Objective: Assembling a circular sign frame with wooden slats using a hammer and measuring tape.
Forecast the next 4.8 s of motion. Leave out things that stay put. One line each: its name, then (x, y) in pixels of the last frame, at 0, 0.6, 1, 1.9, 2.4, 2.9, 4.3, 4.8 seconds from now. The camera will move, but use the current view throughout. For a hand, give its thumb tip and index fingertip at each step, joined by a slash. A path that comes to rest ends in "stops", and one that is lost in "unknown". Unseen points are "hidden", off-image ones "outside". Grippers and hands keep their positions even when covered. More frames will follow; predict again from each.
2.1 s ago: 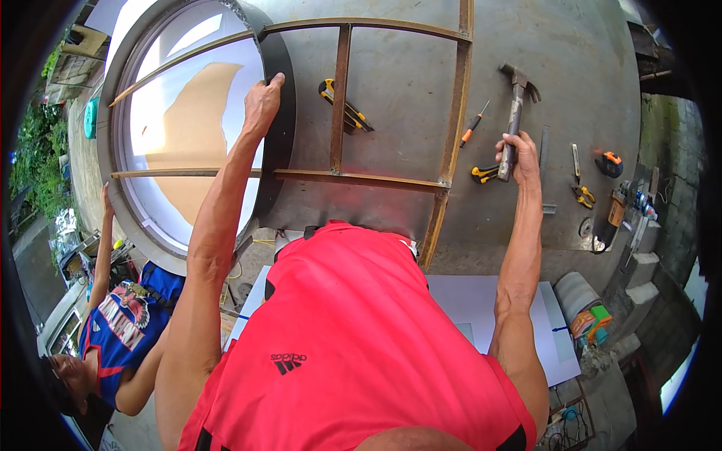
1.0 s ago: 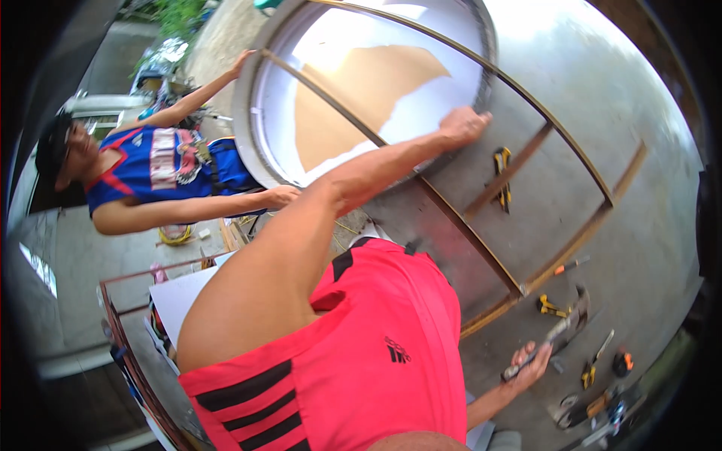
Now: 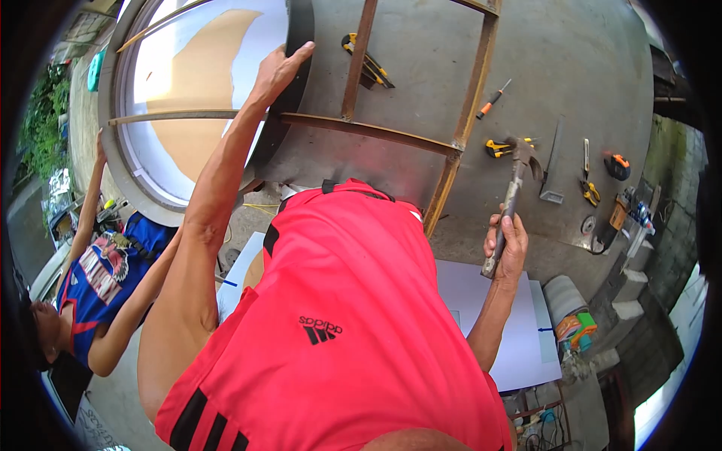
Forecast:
claw hammer: (512, 197) (539, 256) (520, 235) (538, 192) (543, 186) (542, 176) (497, 192) (502, 191)
ladder-shaped brown slat frame: (276, 116) (276, 116) (276, 116) (276, 116) (297, 115) (294, 117) (281, 120) (294, 118)
left hand: (312, 44)/(297, 54) (296, 59)/(288, 57) (296, 58)/(291, 57) (230, 68)/(239, 72) (195, 101)/(195, 112) (190, 100)/(193, 113) (179, 102)/(181, 114) (186, 101)/(190, 113)
right hand: (510, 215)/(503, 205) (534, 251)/(538, 243) (517, 251)/(523, 237) (529, 198)/(535, 187) (538, 192)/(534, 194) (543, 181)/(534, 184) (494, 191)/(482, 197) (503, 190)/(490, 196)

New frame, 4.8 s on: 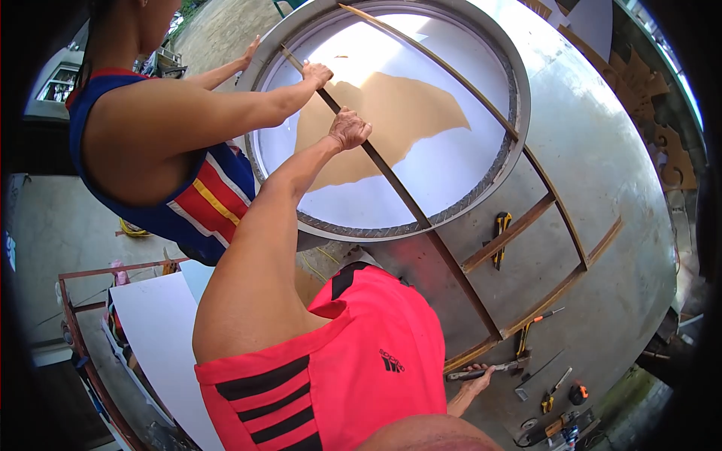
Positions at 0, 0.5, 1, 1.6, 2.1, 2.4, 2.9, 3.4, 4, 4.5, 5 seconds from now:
left hand: (368, 126)/(358, 134) (372, 128)/(360, 139) (372, 126)/(360, 136) (370, 127)/(357, 138) (372, 124)/(358, 133) (372, 125)/(358, 134) (376, 130)/(366, 140) (358, 107)/(348, 116) stops
right hand: (497, 367)/(484, 365) (499, 368)/(485, 367) (497, 370)/(485, 369) (501, 368)/(487, 365) (501, 364)/(486, 364) (508, 368)/(494, 380) (480, 117)/(487, 104) (424, 54)/(438, 59) (430, 54)/(442, 61) stops

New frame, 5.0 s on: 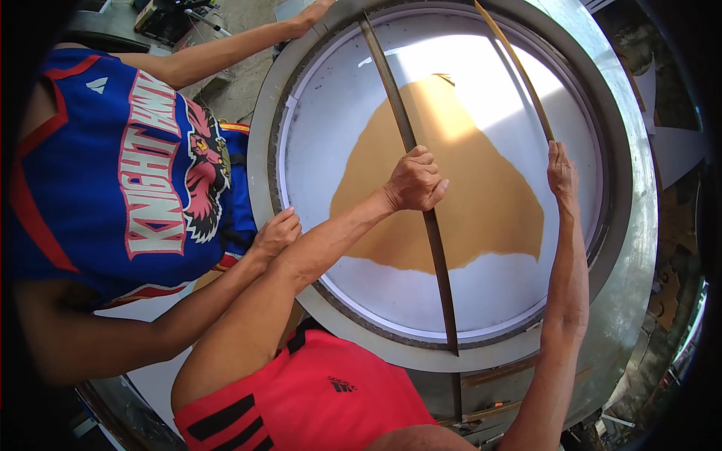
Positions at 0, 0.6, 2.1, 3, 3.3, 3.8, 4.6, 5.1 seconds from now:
ladder-shaped brown slat frame: (453, 350) (453, 351) (454, 348) (451, 345) (451, 344) (451, 345) (445, 304) (451, 327)
circular sign frame: (440, 178) (440, 178) (425, 225) (449, 178) (442, 190) (443, 184) (454, 208) (456, 188)
left hand: (444, 182)/(427, 189) (444, 181)/(427, 187) (441, 171)/(425, 173) (438, 171)/(422, 175) (439, 170)/(423, 174) (439, 170)/(424, 172) (406, 364)/(412, 339) (412, 250)/(440, 231)
right hand: (553, 143)/(554, 150) (551, 142)/(553, 149) (598, 267)/(614, 262) (593, 271)/(610, 263) (595, 266)/(610, 261) (595, 265)/(610, 260) (556, 384)/(562, 380) (523, 397)/(520, 387)

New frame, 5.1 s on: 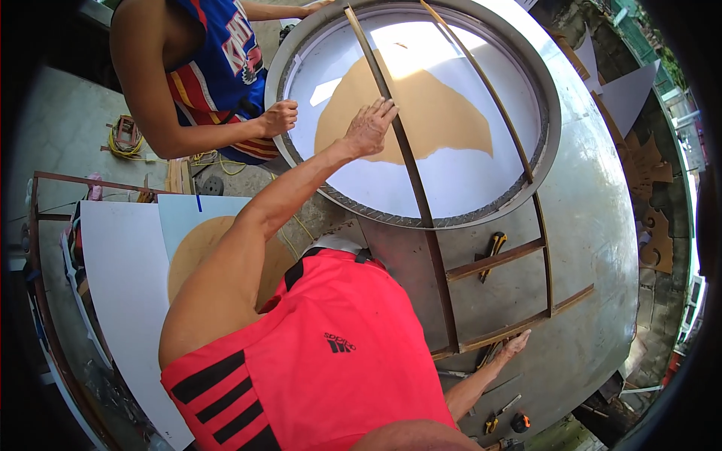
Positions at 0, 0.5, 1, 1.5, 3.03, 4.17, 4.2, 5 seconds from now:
ladder-shaped brown slat frame: (429, 224) (429, 224) (426, 225) (429, 221) (433, 214) (441, 210) (442, 208) (435, 221)
left hand: (380, 130)/(397, 111) (379, 105)/(392, 96) (322, 43)/(319, 30) (365, 36)/(340, 45) (371, 48)/(369, 47) stops
right hand: (531, 332)/(524, 327) (514, 306)/(527, 305) (407, 195)/(419, 174) (415, 172)/(420, 154) (491, 100)/(491, 84) (500, 110)/(498, 102) (505, 113)/(504, 105) (516, 335)/(521, 335)

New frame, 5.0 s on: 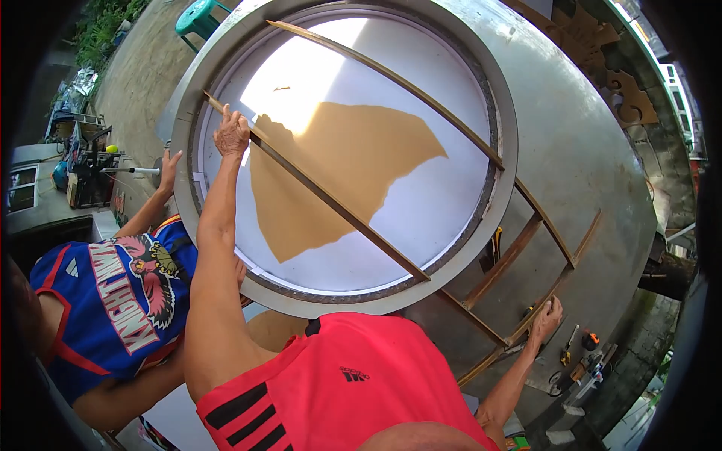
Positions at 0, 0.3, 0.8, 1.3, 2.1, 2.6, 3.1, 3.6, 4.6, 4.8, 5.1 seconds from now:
black and orange tape measure: (590, 341) (590, 341) (590, 341) (590, 341) (590, 341) (590, 341) (590, 341) (590, 341) (593, 324) (595, 330) (563, 377)
ladder-shaped brown slat frame: (425, 277) (425, 278) (408, 267) (423, 280) stops
left hand: (241, 118)/(240, 117) (244, 115)/(242, 113) (233, 104)/(230, 96) (307, 203)/(299, 188) (376, 275)/(358, 265) (389, 279)/(374, 265) (395, 300)/(385, 277) (403, 355)/(397, 348) (401, 392)/(396, 383) (401, 390)/(397, 382) (460, 391)/(462, 375)
right hand: (550, 302)/(555, 296) (546, 309)/(551, 305) (534, 346)/(538, 343) (541, 369)/(543, 366) (523, 339)/(526, 331) (510, 337)/(510, 334) (449, 386)/(450, 382) (535, 385)/(537, 383) (590, 319)/(603, 315) (596, 325)/(604, 324) (567, 377)/(574, 361)

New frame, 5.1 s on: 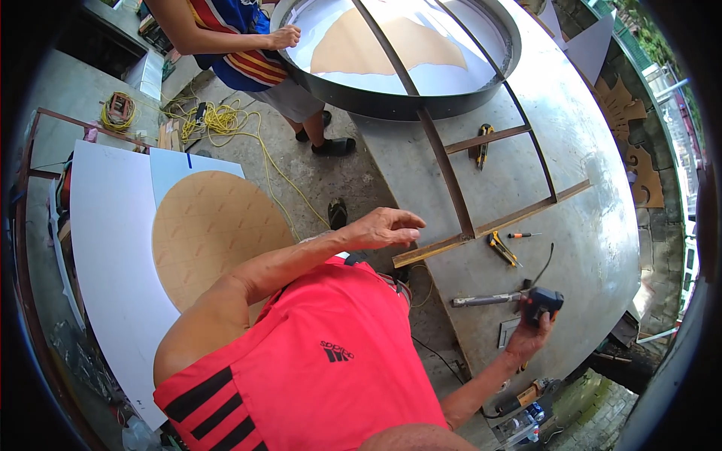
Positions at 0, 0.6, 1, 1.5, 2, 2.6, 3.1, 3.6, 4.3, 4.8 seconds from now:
black and orange tape measure: (541, 306) (311, 96) (305, 66) (305, 64) (245, 89) (241, 70) (248, 52) (250, 57) (247, 43) (336, 1)
left hand: (414, 231)/(420, 225) (309, 104)/(321, 87) (311, 78)/(302, 62) (310, 58)/(314, 67) (260, 80)/(268, 86) (260, 60)/(258, 68) (263, 40)/(265, 47) (267, 43)/(272, 48) (266, 39)/(263, 45) outside/(352, 1)
right hand: (545, 316)/(553, 301) (318, 111)/(339, 90) (323, 75)/(329, 65) (324, 65)/(331, 70) (402, 18)/(402, 25) (360, 25)/(356, 33) (364, 24)/(361, 28) (366, 25)/(364, 29) (358, 21)/(353, 24) (454, 8)/(445, 16)

